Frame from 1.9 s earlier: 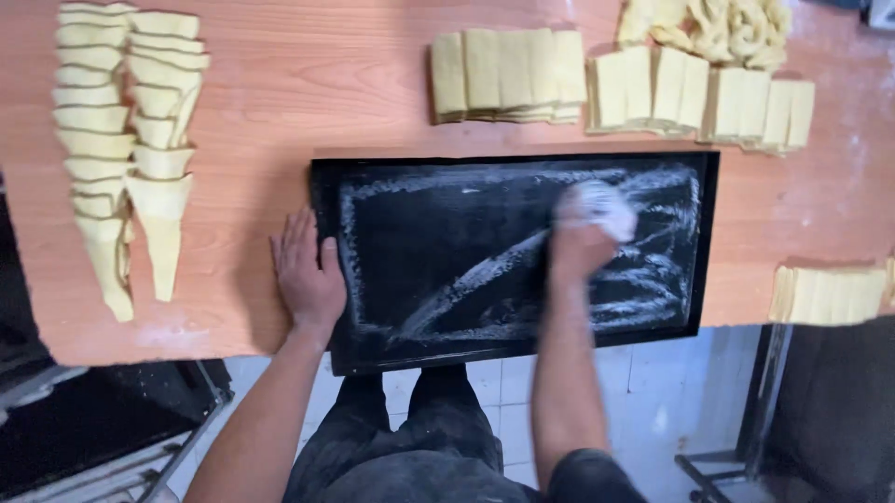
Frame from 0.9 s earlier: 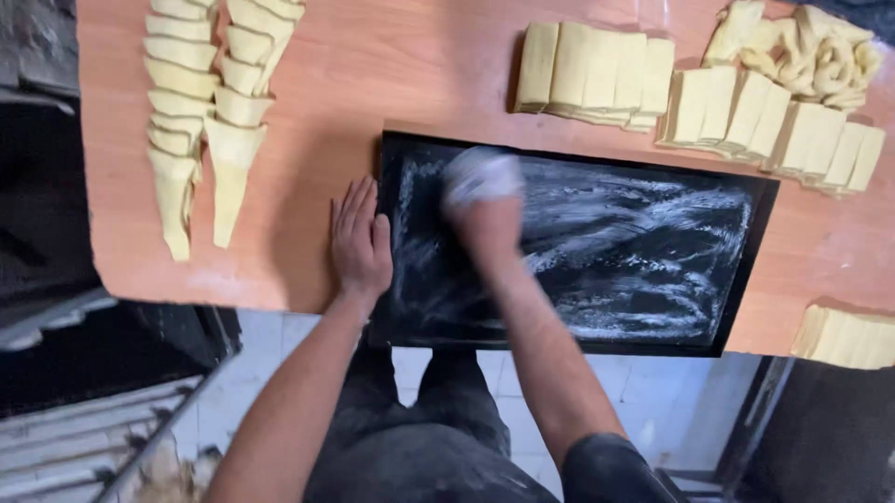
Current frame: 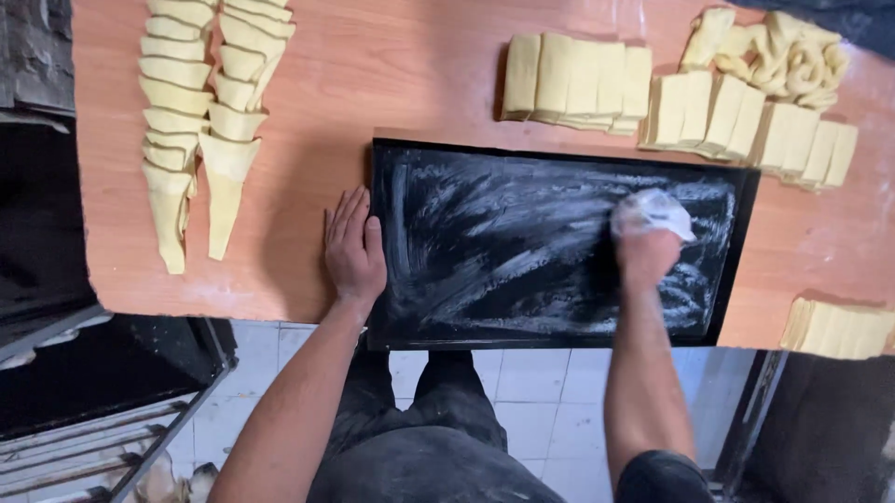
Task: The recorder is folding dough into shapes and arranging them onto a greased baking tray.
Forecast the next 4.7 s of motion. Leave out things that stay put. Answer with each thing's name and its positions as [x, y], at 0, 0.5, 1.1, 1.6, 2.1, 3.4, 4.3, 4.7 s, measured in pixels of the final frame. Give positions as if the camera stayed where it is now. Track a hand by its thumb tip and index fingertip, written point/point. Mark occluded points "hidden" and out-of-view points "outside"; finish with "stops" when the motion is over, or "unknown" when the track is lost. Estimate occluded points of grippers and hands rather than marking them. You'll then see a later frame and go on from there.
white plastic greasing bag: [652, 217] [646, 284] [393, 317] [700, 341] [856, 289] [841, 258] stops
rectangular dough piece: hidden hidden hidden hidden hidden [552, 196] [497, 282] [408, 289]
left hand: [371, 221]/[367, 196] [387, 225]/[376, 199] [392, 216]/[382, 189] [394, 233]/[379, 204] [395, 241]/[359, 209] [552, 211]/[539, 167] [379, 305]/[373, 276] [382, 304]/[393, 291]
right hand: [603, 216]/[619, 233] [618, 294]/[621, 284] [401, 335]/[403, 317] [703, 337]/[716, 332] [848, 296]/[845, 290] [591, 299]/[613, 269] [492, 300]/[503, 294] [425, 291]/[424, 272]

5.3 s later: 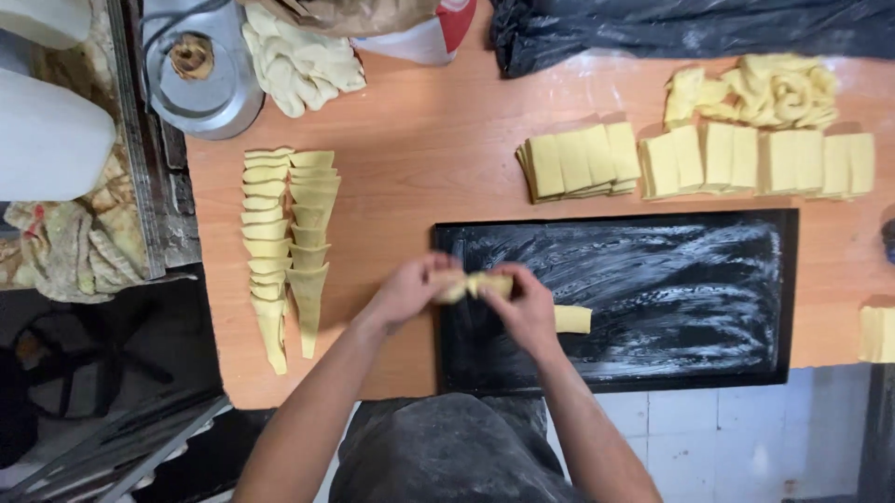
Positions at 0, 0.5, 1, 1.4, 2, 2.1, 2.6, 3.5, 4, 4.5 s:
rectangular dough piece: [471, 285] [463, 233] [469, 225] [466, 219] [468, 226] [467, 227] [508, 275] stops
rectangular dough piece: [571, 320] [571, 320] [571, 320] [571, 320] [571, 320] [571, 320] [563, 304] hidden hidden hidden
left hand: [453, 280]/[456, 271] [448, 232]/[430, 213] [458, 225]/[443, 204] [442, 239]/[446, 223] [447, 258]/[454, 232] [448, 260]/[455, 234] [454, 308]/[456, 283] [769, 248]/[793, 232] outside outside
right hand: [482, 286]/[492, 271] [472, 237]/[492, 222] [473, 230]/[494, 215] [478, 224]/[503, 210] [485, 250]/[480, 227] [486, 259]/[479, 230] [576, 335]/[570, 312] [846, 348]/[845, 327] [862, 320]/[862, 296] [877, 302]/[879, 266]

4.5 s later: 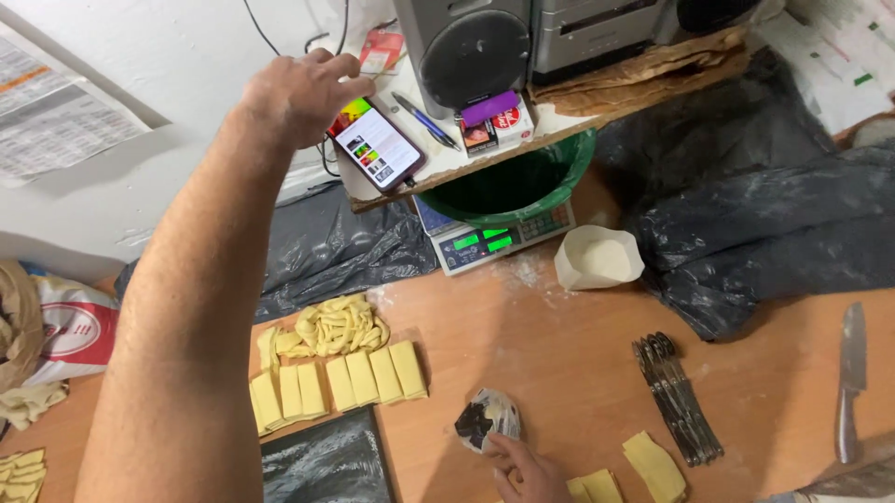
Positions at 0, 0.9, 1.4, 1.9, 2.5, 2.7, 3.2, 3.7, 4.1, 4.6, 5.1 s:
left hand: [316, 115]/[370, 85] [327, 119]/[382, 85] [327, 122]/[382, 87] [330, 124]/[382, 94] [343, 134]/[384, 101] [349, 148]/[387, 115] [351, 162]/[392, 122] [356, 148]/[392, 114] [333, 395]/[325, 358] outside outside
right hand: [498, 474]/[493, 431] [492, 469]/[489, 425] [492, 468]/[489, 424] [494, 466]/[493, 422] [381, 219]/[400, 109] [374, 224]/[391, 111] [382, 225]/[405, 115] [405, 209]/[431, 120] [620, 107]/[648, 67] [375, 454]/[374, 433] outside

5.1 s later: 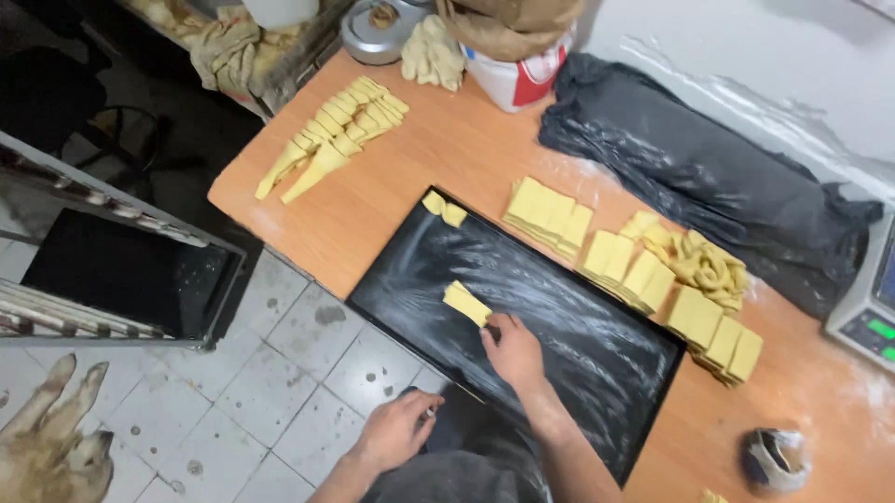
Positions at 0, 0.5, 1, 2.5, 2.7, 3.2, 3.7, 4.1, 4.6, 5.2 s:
rectangular dough piece: [467, 303] [462, 262] [439, 247] [451, 200] [450, 203] [457, 208] [452, 220] stops
rectangular dough piece: hidden hidden hidden [489, 215] [489, 215] [489, 215] [471, 232] [474, 243] [416, 232] [434, 229]
left hand: [432, 412]/[439, 397] [407, 290]/[415, 269] [405, 218]/[425, 204] [439, 168]/[441, 164] [444, 173]/[440, 171] [427, 191]/[441, 180] [396, 204]/[413, 193] [380, 216]/[398, 211] [386, 202]/[401, 189] [425, 200]/[429, 204]
right hand: [484, 327]/[488, 313] [464, 273]/[471, 267] [452, 238]/[456, 235] [459, 176]/[476, 181] [461, 175]/[474, 180] [449, 191]/[459, 171] [464, 244]/[473, 234] [472, 257]/[483, 255] [433, 234]/[429, 229] [436, 206]/[449, 209]

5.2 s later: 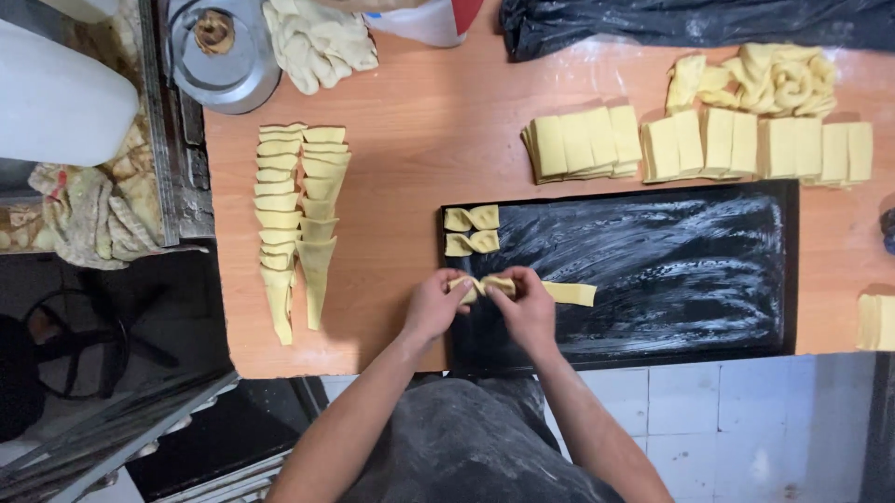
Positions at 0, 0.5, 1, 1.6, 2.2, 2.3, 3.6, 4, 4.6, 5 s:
rectangular dough piece: [481, 288] [479, 269] [472, 271] [479, 272] stops
rectangular dough piece: [571, 293] [571, 293] [571, 293] [546, 299] [492, 347] [490, 363] [486, 289] [479, 293] [479, 306] [487, 307]
left hand: [468, 285]/[468, 280] [462, 266]/[455, 257] [458, 288]/[460, 273] [432, 322]/[440, 305] [445, 395]/[452, 379] [453, 401]/[457, 390] [480, 291]/[468, 289] [462, 322]/[466, 305] [458, 339]/[465, 305] [455, 375]/[463, 355]
right hand: [490, 290]/[501, 280] [484, 264]/[503, 254] [492, 270]/[494, 257] [542, 318]/[536, 291] [478, 368]/[476, 350] [482, 383]/[479, 367] [498, 293]/[509, 280] [502, 311]/[496, 295] [505, 352]/[488, 316] [554, 213]/[558, 194]

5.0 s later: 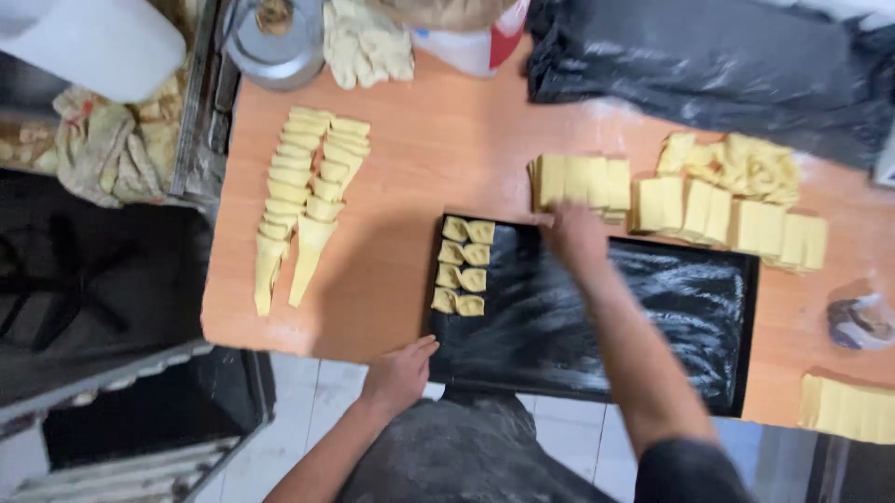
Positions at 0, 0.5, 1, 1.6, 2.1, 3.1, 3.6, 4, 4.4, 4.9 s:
rectangular dough piece: hidden [570, 177] [481, 392] [487, 331] [475, 327] [477, 335] stops
rectangular dough piece: hidden hidden hidden hidden hidden [557, 172] [559, 195] [495, 397] [490, 405] [501, 365]
left hand: [424, 357]/[435, 340] [448, 344]/[450, 321] [466, 401]/[476, 386] [474, 327]/[471, 317] [457, 344]/[457, 335] [430, 334]/[432, 323] [458, 336]/[456, 310] [480, 403]/[492, 389] [485, 400]/[484, 397] [484, 359]/[480, 354]
right hand: [543, 226]/[550, 210] [548, 187]/[558, 178] [494, 389]/[499, 375] [491, 334]/[501, 320] [493, 336]/[498, 328] [549, 213]/[553, 193] [563, 188]/[571, 176] [503, 392]/[501, 379] [497, 417]/[506, 399] [499, 369]/[514, 353]

